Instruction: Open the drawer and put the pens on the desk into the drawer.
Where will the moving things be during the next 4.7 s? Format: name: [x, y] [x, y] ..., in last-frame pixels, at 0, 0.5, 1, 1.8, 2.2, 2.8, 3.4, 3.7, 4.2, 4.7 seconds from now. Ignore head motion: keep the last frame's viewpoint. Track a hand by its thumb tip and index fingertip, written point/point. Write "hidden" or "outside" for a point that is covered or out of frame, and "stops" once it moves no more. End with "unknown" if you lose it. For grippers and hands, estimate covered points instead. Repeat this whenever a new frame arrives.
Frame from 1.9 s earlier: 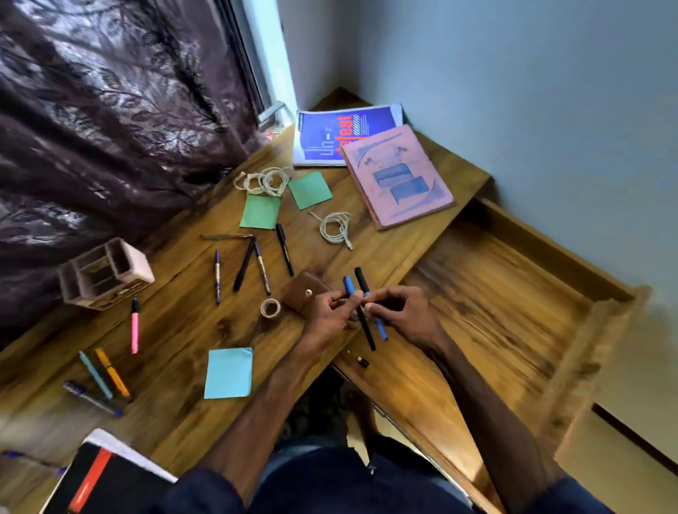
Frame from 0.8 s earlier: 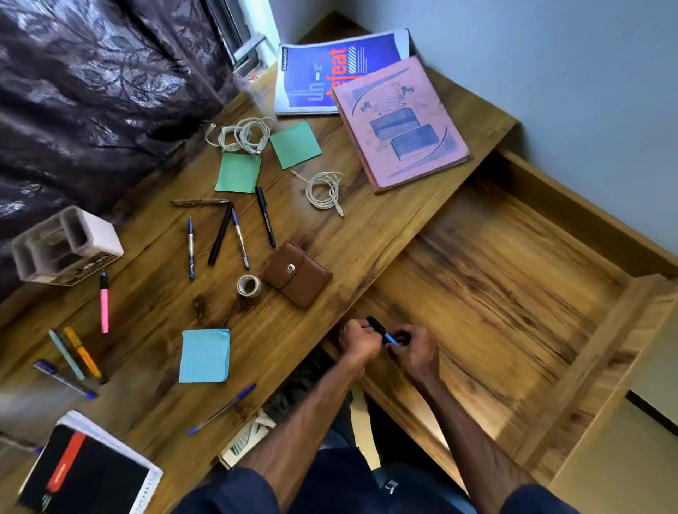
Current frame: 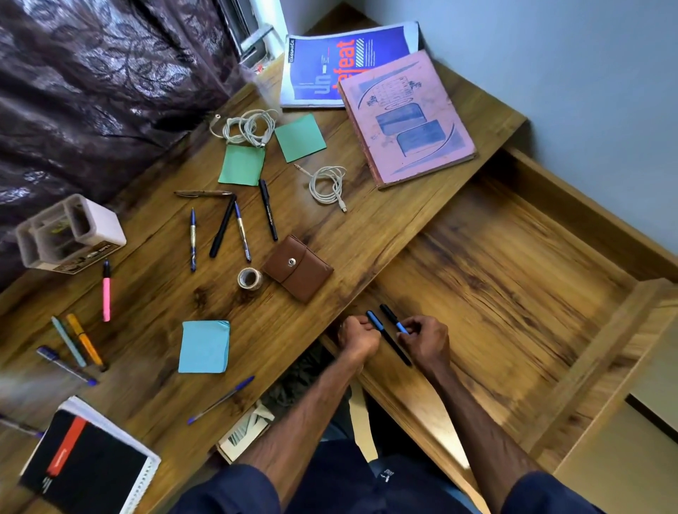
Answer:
left hand: [374, 334]/[366, 320] [378, 335]/[370, 319] [377, 332]/[370, 317] [318, 287]/[316, 277] [136, 227]/[128, 215] [55, 342]/[58, 334] [87, 321]/[89, 316] [107, 299]/[110, 296] [79, 324]/[81, 319] [43, 361]/[20, 368]
right hand: [399, 337]/[402, 327] [400, 336]/[404, 325] [399, 332]/[404, 324] [327, 277]/[330, 275] [166, 240]/[146, 200] [97, 335]/[92, 303] [127, 308]/[132, 293] [141, 286]/[145, 275] [105, 313]/[115, 304] [57, 338]/[71, 326]

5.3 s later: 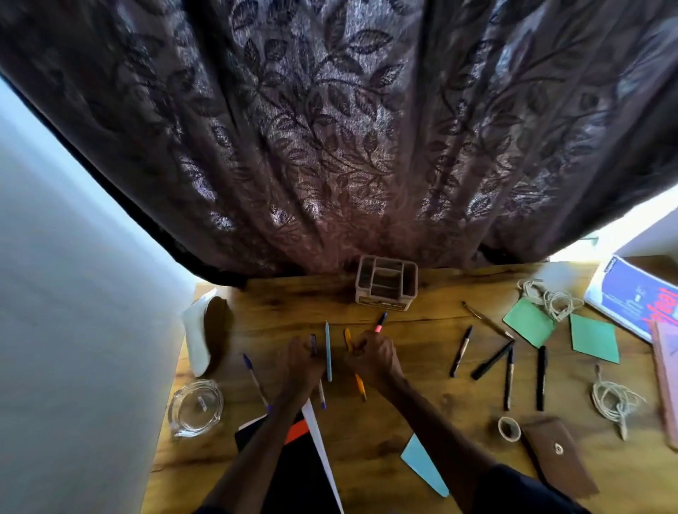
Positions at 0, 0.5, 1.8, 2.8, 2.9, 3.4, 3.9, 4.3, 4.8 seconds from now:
clear pen with dark blue cap: [319, 372] [363, 349] [578, 398] outside outside outside outside outside outside
orange pen: [355, 365] [409, 334] [627, 468] outside outside outside outside stops
left hand: [324, 355]/[320, 362] [376, 319]/[375, 320] [594, 415]/[594, 412] outside outside outside outside outside outside
right hand: [350, 353]/[356, 353] [405, 330]/[411, 319] [636, 470]/[672, 427] outside outside outside outside outside outside

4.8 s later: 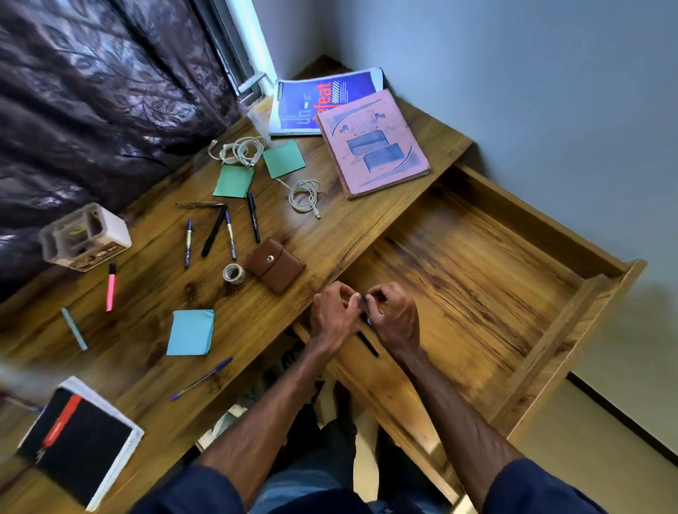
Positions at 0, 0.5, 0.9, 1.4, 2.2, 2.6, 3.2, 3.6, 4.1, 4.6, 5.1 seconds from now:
light teal pen: [74, 329] [74, 329] [74, 329] [74, 329] [72, 325] [107, 299] [249, 278] [368, 310] [408, 380] stops
pink pen with black cap: [110, 287] [110, 287] [110, 287] [110, 287] [100, 299] [119, 282] [264, 271] [397, 304] [423, 370] [417, 376] [419, 376]
left hand: [359, 294]/[353, 291] [220, 285]/[223, 291] [124, 293]/[122, 294] [57, 326]/[49, 327] [73, 323]/[65, 332] [110, 299]/[99, 299] [251, 283]/[246, 282] [375, 315]/[368, 320] [410, 380]/[387, 372] [413, 389]/[393, 377] [413, 386]/[400, 384]
right hand: [370, 296]/[371, 296] [244, 289]/[247, 289] [161, 289]/[160, 286] [96, 298]/[107, 300] [100, 295]/[99, 301] [122, 289]/[127, 291] [264, 275]/[273, 277] [397, 310]/[399, 314] [430, 380]/[426, 376] [421, 383]/[422, 378] [426, 385]/[425, 378]

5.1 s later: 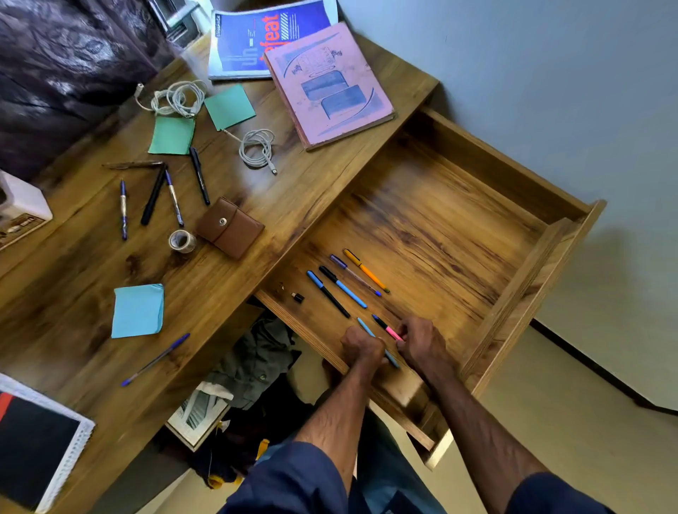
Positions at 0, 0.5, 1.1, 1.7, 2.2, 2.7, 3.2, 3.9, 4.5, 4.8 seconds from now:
clear ballpoint with blue cap: outside outside outside outside outside outside outside outside [42, 332] [105, 305]
slim ballpoint with blue cap: [156, 359] [156, 359] [156, 359] [156, 359] [156, 359] [156, 359] [156, 359] [156, 359] [142, 352] [124, 311]
left hand: [386, 343]/[373, 343] [388, 344]/[375, 344] [369, 327]/[357, 328] [165, 257]/[174, 261] [53, 292]/[62, 297] [15, 333]/[33, 335] outside outside [4, 348]/[15, 356] [72, 318]/[81, 325]
right hand: [399, 341]/[398, 333] [399, 341]/[399, 333] [376, 306]/[374, 300] [171, 250]/[168, 247] [63, 286]/[60, 287] [34, 337]/[27, 338] [16, 364]/[27, 357] [113, 365]/[110, 369] [117, 363]/[119, 359] [96, 326]/[93, 321]

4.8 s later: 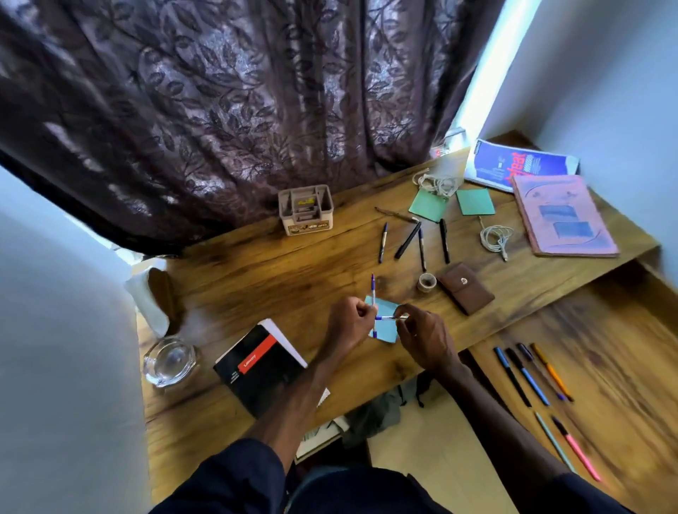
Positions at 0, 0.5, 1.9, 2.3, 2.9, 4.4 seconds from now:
clear ballpoint with blue cap: [374, 305] [465, 305] hidden hidden hidden hidden
slim ballpoint with blue cap: [400, 317] [477, 308] [597, 440] [592, 438] hidden hidden
left hand: [376, 306]/[370, 313] [469, 304]/[460, 308] unknown
right hand: [399, 320]/[397, 315] [478, 315]/[475, 309] [622, 450]/[616, 443] [615, 445]/[614, 439] [608, 411]/[611, 403] [428, 234]/[433, 236]

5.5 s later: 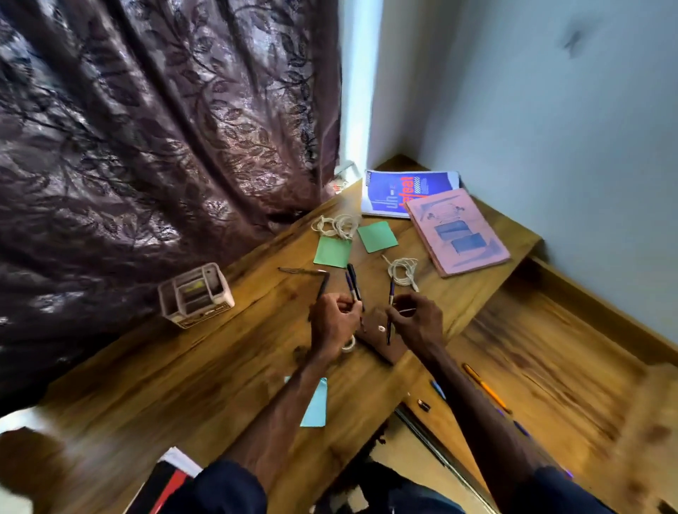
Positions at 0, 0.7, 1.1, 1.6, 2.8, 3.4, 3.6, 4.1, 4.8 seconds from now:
white and blue gel pen: [355, 299] [479, 381] [501, 393] [492, 392] [502, 389] stops
white and blue gel pen: [390, 312] [511, 383] [546, 412] [554, 425] [542, 436] [542, 436] [542, 436] hidden hidden
black marker pen: [354, 278] [354, 278] [354, 278] [354, 278] [354, 278] [354, 278] [354, 278] [355, 287] [369, 285]
left hand: [360, 302]/[354, 303] [499, 386]/[491, 388] [524, 388]/[505, 392] [510, 382]/[489, 380] [488, 343]/[482, 356] [316, 315]/[312, 323] [310, 313]/[306, 318] [320, 286]/[313, 287] [337, 280]/[328, 283]
right hand: [388, 309]/[391, 304] [519, 392]/[514, 383] [553, 416]/[549, 409] [561, 429]/[558, 422] [498, 368]/[493, 360] [358, 327]/[354, 317] [354, 316]/[351, 307] [354, 280]/[364, 284] [369, 284]/[381, 291]

